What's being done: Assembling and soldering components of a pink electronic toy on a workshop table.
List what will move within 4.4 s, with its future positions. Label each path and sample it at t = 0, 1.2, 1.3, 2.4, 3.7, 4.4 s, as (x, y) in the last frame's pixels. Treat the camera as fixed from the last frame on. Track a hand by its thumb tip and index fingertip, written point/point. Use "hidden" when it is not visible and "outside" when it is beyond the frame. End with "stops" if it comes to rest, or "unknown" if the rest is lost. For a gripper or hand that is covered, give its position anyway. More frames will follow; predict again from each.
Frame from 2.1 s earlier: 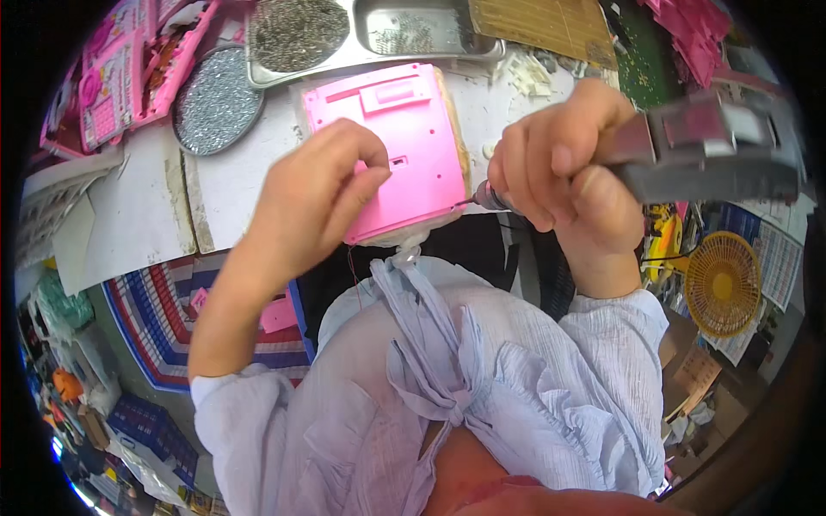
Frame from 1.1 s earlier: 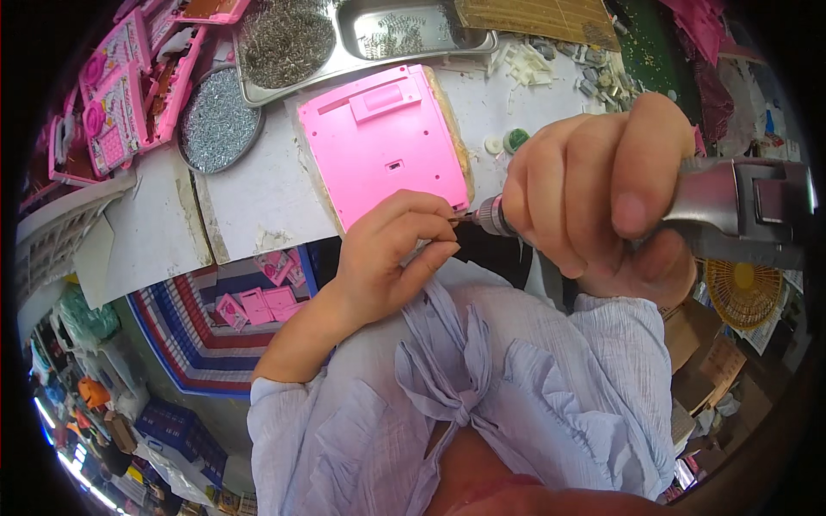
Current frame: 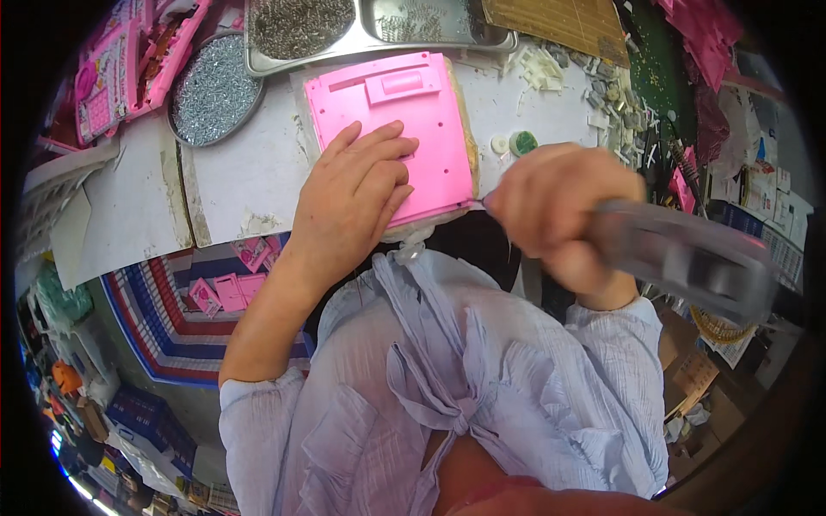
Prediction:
gray electric screwdriver: (652, 245) outside outside (525, 21) outside (275, 117)
left hand: (403, 187)/(400, 178) (409, 195)/(405, 183) (409, 194)/(405, 182) (365, 199)/(357, 190) (376, 191)/(361, 188) (347, 182)/(329, 175)
right hand: (520, 258)/(547, 225) outside/(463, 8) outside/(455, 4) (625, 118)/(494, 62) (264, 61)/(286, 52) (249, 174)/(271, 132)

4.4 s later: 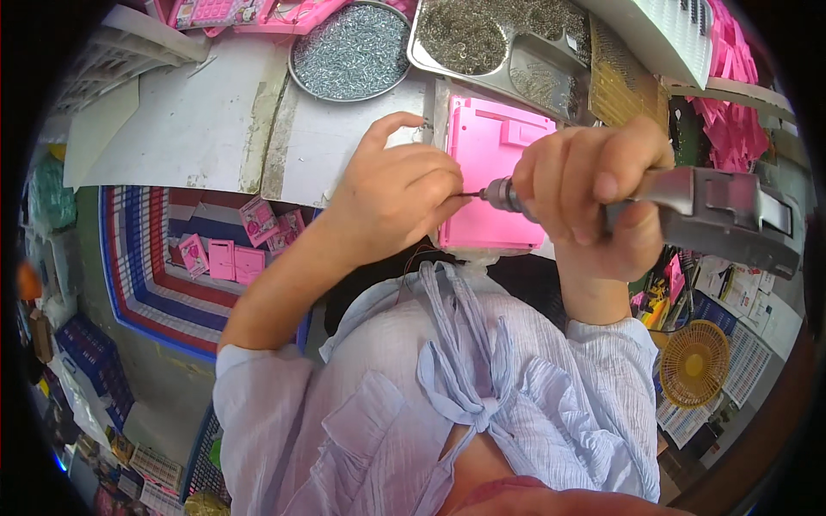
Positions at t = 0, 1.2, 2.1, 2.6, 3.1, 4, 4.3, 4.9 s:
gray electric screwdriver: (671, 209) (599, 277) (642, 292) (633, 290) (705, 223) (686, 271) (710, 244) (722, 196)
left hand: (459, 197)/(455, 185) (388, 136)/(385, 129) (443, 251)/(457, 222) (435, 235)/(476, 202) (473, 218)/(508, 187) (494, 195)/(516, 171) (447, 155)/(447, 109) (214, 210)/(188, 212)
right hand: (663, 223)/(606, 179) (454, 245)/(488, 227) (563, 331)/(558, 269) (557, 295)/(566, 266) (654, 166)/(647, 167) (649, 249)/(637, 234) (748, 262)/(743, 248) (714, 174)/(701, 152)

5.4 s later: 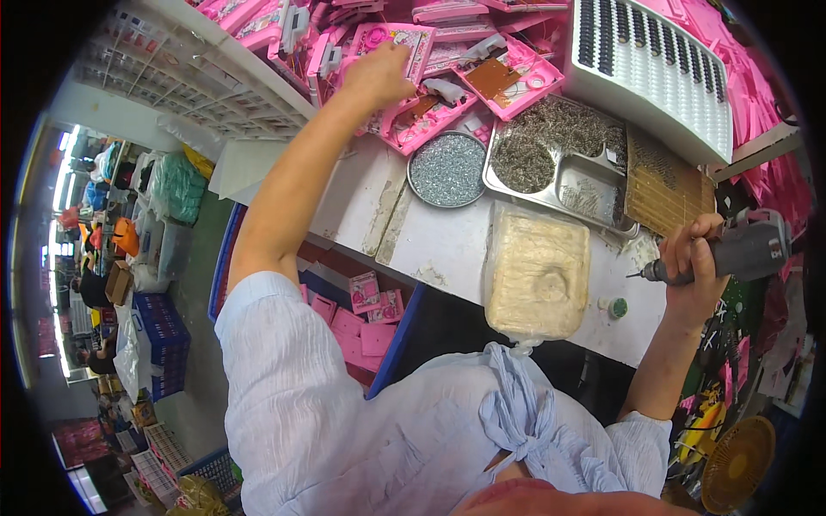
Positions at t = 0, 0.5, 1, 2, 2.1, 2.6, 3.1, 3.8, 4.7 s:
gray electric screwdriver: (725, 254) hidden hidden hidden hidden hidden (654, 94) stops
open pink toy case with circuit board: (391, 54) (489, 230) (543, 279) (536, 267) stops
left hand: (405, 82)/(398, 54) (394, 182)/(409, 142) (507, 223)/(514, 190) (511, 350)/(522, 339) (493, 335)/(496, 324) (469, 343)/(475, 331) (486, 333)/(489, 321) (485, 330)/(486, 318) (482, 325)/(488, 314)
right hand: (698, 244)/(693, 220) (600, 225)/(568, 220) (573, 273)/(570, 239) (536, 337)/(542, 305) (518, 332)/(524, 306) (490, 334)/(495, 311) (671, 105)/(672, 100) (644, 62)/(641, 58) (575, 292)/(562, 279)

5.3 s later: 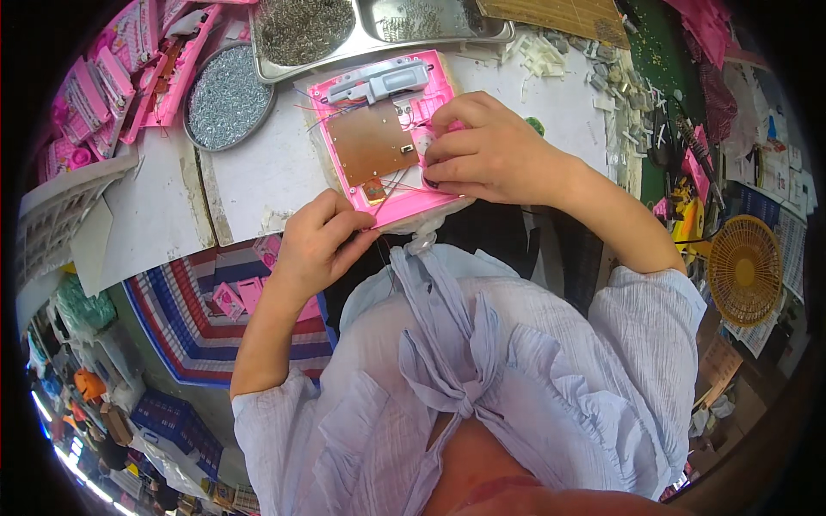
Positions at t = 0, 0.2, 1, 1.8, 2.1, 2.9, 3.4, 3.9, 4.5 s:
white plastic latch: hidden hidden hidden (504, 154) (457, 172) (547, 151) (549, 151) (551, 145) (452, 141)
small metal spring: hidden hidden hidden hidden (418, 168) (509, 146) (509, 145) (514, 137) (427, 144)
left hand: (373, 234)/(370, 220) (377, 232)/(370, 218) (398, 12)/(395, 5) (423, 135)/(421, 117) (396, 163)/(385, 157) (419, 145)/(422, 115) (430, 136)/(428, 119) (426, 150)/(433, 140) (396, 129)/(394, 125)
right hand: (449, 187)/(435, 172) (453, 186)/(440, 173) (565, 80)/(569, 63) (503, 169)/(494, 135) (465, 192)/(451, 158) (545, 170)/(528, 139) (544, 167)/(532, 136) (553, 158)/(537, 127) (471, 152)/(459, 127)

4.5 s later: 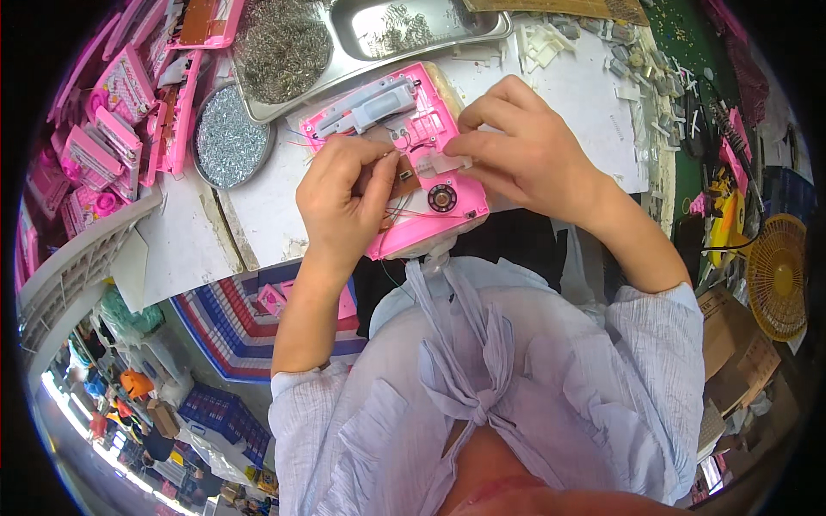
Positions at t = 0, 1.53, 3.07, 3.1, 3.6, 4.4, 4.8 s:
gray plastic button: hidden hidden (595, 132) (597, 135) (553, 132) (480, 192) (459, 195)
left hand: (391, 155)/(386, 153) (495, 137)/(486, 127) outside outside (479, 16)/(475, 10) (437, 221)/(442, 208) (442, 224)/(433, 189)
right hand: (473, 168)/(453, 146) (520, 151)/(514, 126) (581, 157)/(586, 112) (584, 158)/(590, 112) (561, 145)/(548, 112) (486, 215)/(464, 156) (466, 215)/(435, 171)

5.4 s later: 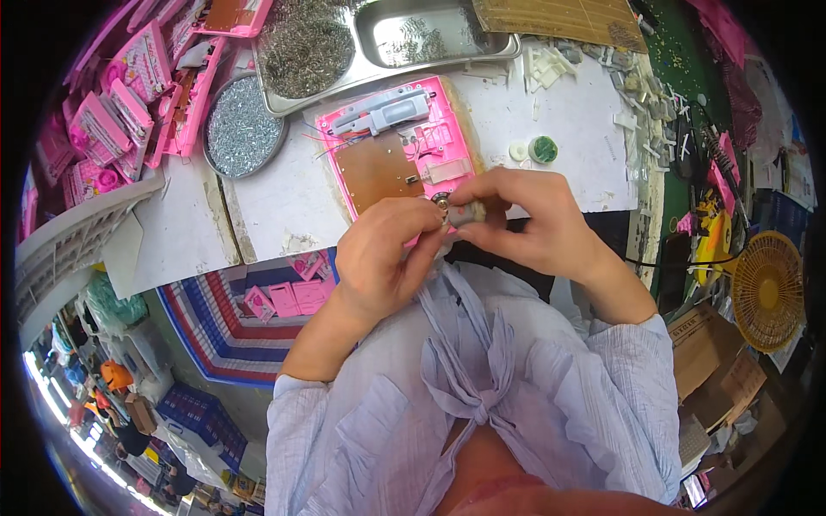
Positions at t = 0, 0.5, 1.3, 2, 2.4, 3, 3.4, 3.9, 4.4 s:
gray plastic button: (465, 214) (469, 224) (459, 142) (438, 135) hidden hidden hidden hidden hidden
left hand: (433, 224)/(433, 216) (431, 225)/(428, 217) (418, 216)/(424, 185) (374, 190)/(369, 181) (366, 185)/(358, 178) (342, 174)/(337, 171) (349, 154)/(343, 149) (351, 185)/(332, 161) (419, 141)/(426, 128)
right hand: (465, 235)/(459, 198) (473, 234)/(464, 211) (472, 154)/(468, 129) (456, 135)/(446, 118) (381, 155)/(363, 149) (408, 157)/(393, 147) (392, 135)/(384, 125) (414, 149)/(400, 136) (442, 137)/(445, 127)

